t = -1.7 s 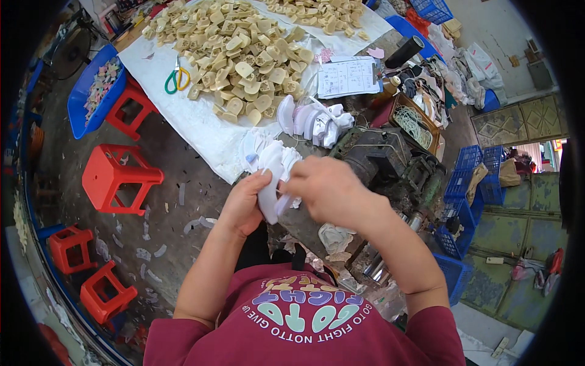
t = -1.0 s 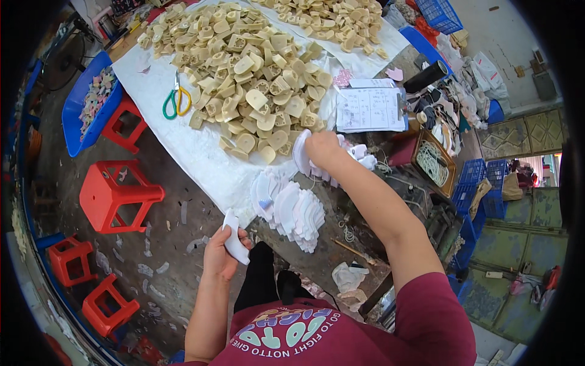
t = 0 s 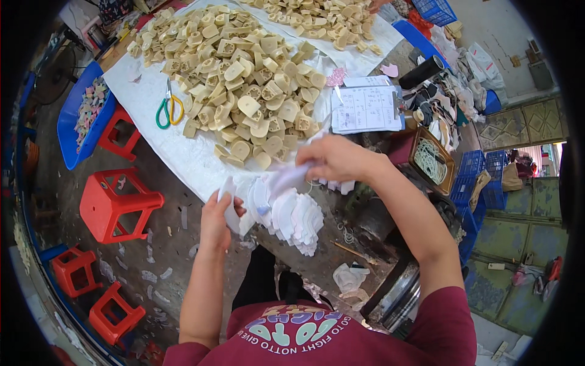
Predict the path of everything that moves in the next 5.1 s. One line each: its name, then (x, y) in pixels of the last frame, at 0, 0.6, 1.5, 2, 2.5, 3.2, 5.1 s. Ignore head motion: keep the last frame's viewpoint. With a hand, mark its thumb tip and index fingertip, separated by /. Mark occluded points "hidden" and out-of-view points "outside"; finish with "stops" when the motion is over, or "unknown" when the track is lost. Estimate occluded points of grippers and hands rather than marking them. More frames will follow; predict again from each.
stack of white curved fabric pieces: (229, 205) (344, 278) (364, 291) (258, 269) (196, 254) (227, 235) (385, 309)
white fabric piece with handwritten mark: hidden hidden hidden (326, 349) (312, 154) (304, 144) (304, 144)
left hand: (233, 194)/(239, 192) (338, 261)/(352, 247) (370, 301)/(371, 272) (241, 257)/(259, 243) (186, 249)/(192, 233) (224, 229)/(231, 219) (384, 325)/(385, 287)
right hand: (311, 177)/(302, 166) (372, 269)/(381, 257) (373, 294)/(370, 297) (328, 339)/(321, 338) (326, 177)/(327, 174) (323, 160)/(312, 154) (395, 315)/(392, 317)

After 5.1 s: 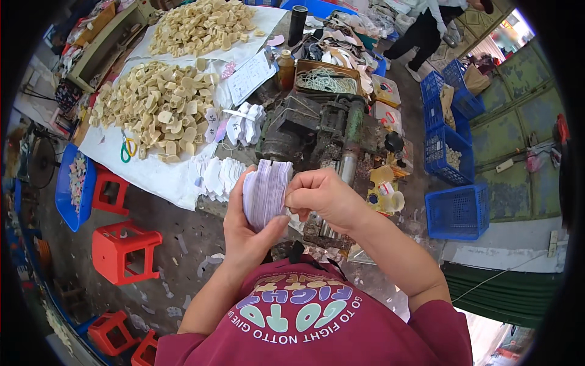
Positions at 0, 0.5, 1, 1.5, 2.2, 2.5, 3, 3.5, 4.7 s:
stack of white curved fabric pieces: (266, 194) (256, 203) (244, 203) (184, 205) (229, 190) (282, 209) (339, 178) (400, 197) (393, 180)
single curved fabric piece: hidden hidden hidden hidden hidden hidden hidden (313, 181) (220, 179)
left hand: (284, 217)/(252, 170) (256, 200)/(252, 177) (246, 203)/(239, 181) (158, 193)/(178, 179) (192, 173)/(226, 156) (253, 173)/(287, 163) (311, 192)/(307, 181) (315, 191)/(315, 193) (241, 195)/(241, 192)
right hand: (287, 199)/(289, 205) (276, 210)/(276, 213) (253, 201)/(259, 208) (247, 263)/(249, 260) (247, 225)/(251, 161) (268, 213)/(264, 164) (325, 213)/(316, 183) (390, 223)/(369, 175) (391, 193)/(372, 174)

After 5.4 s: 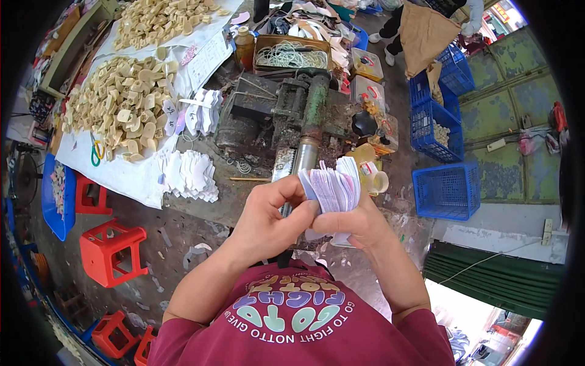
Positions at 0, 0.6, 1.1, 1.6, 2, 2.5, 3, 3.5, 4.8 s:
stack of white curved fabric pieces: (334, 190) (345, 199) (365, 185) (326, 187) (386, 179) (344, 196) (360, 183) (325, 185) (365, 184)
single curved fabric piece: (308, 186) (320, 195) (170, 165) hidden hidden hidden hidden hidden hidden
single curved fabric piece: hidden hidden hidden hidden (303, 200) (319, 200) (166, 160) hidden hidden
left hand: (309, 203)/(312, 206) (275, 197)/(275, 183) (181, 163)/(179, 162) (282, 207)/(281, 198) (292, 201)/(298, 196) (277, 198)/(276, 185) (179, 171)/(178, 168) (300, 206)/(298, 201) (213, 168)/(212, 168)
right hand: (324, 219)/(314, 183) (350, 229)/(338, 203) (363, 209)/(343, 181) (305, 225)/(310, 181) (358, 209)/(355, 164) (343, 224)/(337, 206) (360, 208)/(339, 181) (299, 226)/(302, 182) (361, 205)/(345, 182)

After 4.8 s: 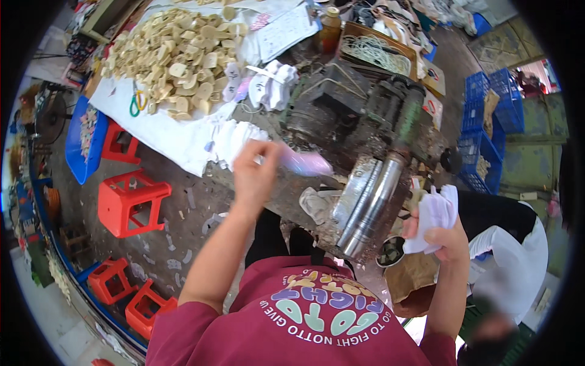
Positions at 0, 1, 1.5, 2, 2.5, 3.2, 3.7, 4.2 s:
stack of white curved fabric pieces: (434, 216) (411, 230) (430, 234) (431, 217) (419, 211) (430, 250) (418, 211) (430, 217)
single curved fabric piece: hidden hidden (398, 216) (304, 168) hidden hidden hidden hidden
single curved fabric piece: hidden hidden hidden hidden hidden (386, 219) (351, 205) (208, 135)
left hand: (278, 152)/(277, 151) (392, 240)/(392, 240) (361, 215)/(362, 204) (279, 157)/(276, 157) (259, 168)/(261, 157) (375, 226)/(373, 226) (340, 198)/(340, 189) (214, 147)/(213, 144)
right hand: (428, 237)/(414, 207) (390, 270)/(384, 203) (415, 269)/(404, 228) (422, 241)/(408, 211) (399, 238)/(396, 200) (418, 276)/(406, 223) (409, 239)/(397, 209) (426, 241)/(405, 200)

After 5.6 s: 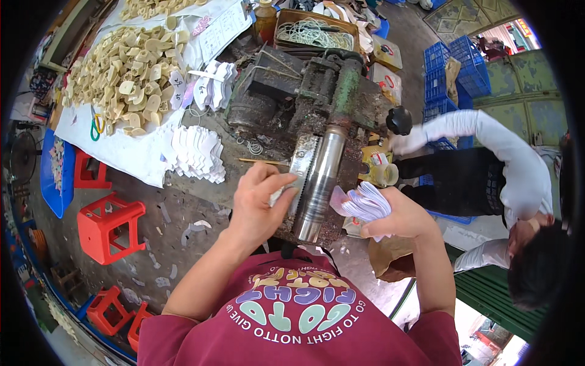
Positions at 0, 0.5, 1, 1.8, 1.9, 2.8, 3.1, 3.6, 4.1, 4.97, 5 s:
stack of white curved fabric pieces: (367, 203) (383, 192) (351, 186) (392, 207) (373, 201) (370, 186) (360, 193) (357, 191) (380, 195) (360, 200) (360, 201)
single curved fabric piece: (339, 199) (162, 143) hidden hidden hidden hidden hidden hidden hidden hidden hidden
left hand: (290, 190)/(291, 176) (172, 145)/(170, 143) (297, 200)/(294, 195) (305, 196)/(305, 184) (296, 191)/(296, 176) (217, 169)/(213, 156) (340, 216)/(332, 205) (329, 200)/(329, 194) (308, 179)/(321, 171) (332, 217)/(332, 222) (332, 217)/(332, 222)
right hand: (367, 235)/(356, 213) (378, 218)/(360, 182) (321, 234)/(324, 161) (383, 238)/(364, 202) (376, 230)/(358, 203) (352, 216)/(342, 170) (326, 235)/(328, 176) (337, 215)/(338, 165) (361, 217)/(372, 154) (319, 239)/(320, 169) (319, 240)/(319, 169)

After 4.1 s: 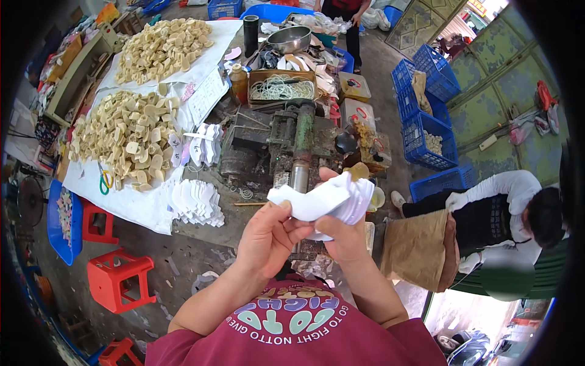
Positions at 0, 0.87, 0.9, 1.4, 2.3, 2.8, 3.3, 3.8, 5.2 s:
stack of white curved fabric pieces: (336, 201) (315, 205) (315, 206) (318, 204) (319, 209) (309, 207) stops
left hand: (279, 200)/(290, 195) (296, 220)/(297, 224) (296, 220)/(298, 225) (297, 218)/(298, 219) (295, 213)/(300, 217) (290, 217)/(291, 220) (290, 216)/(292, 222) (294, 217)/(295, 224) (293, 212)/(294, 219)
right hand: (319, 218)/(325, 173) (290, 238)/(285, 191) (290, 239)/(285, 191) (289, 235)/(292, 190) (298, 232)/(293, 187) (282, 234)/(296, 185) (282, 233)/(298, 185) (302, 231)/(287, 192) (296, 207)/(289, 193)

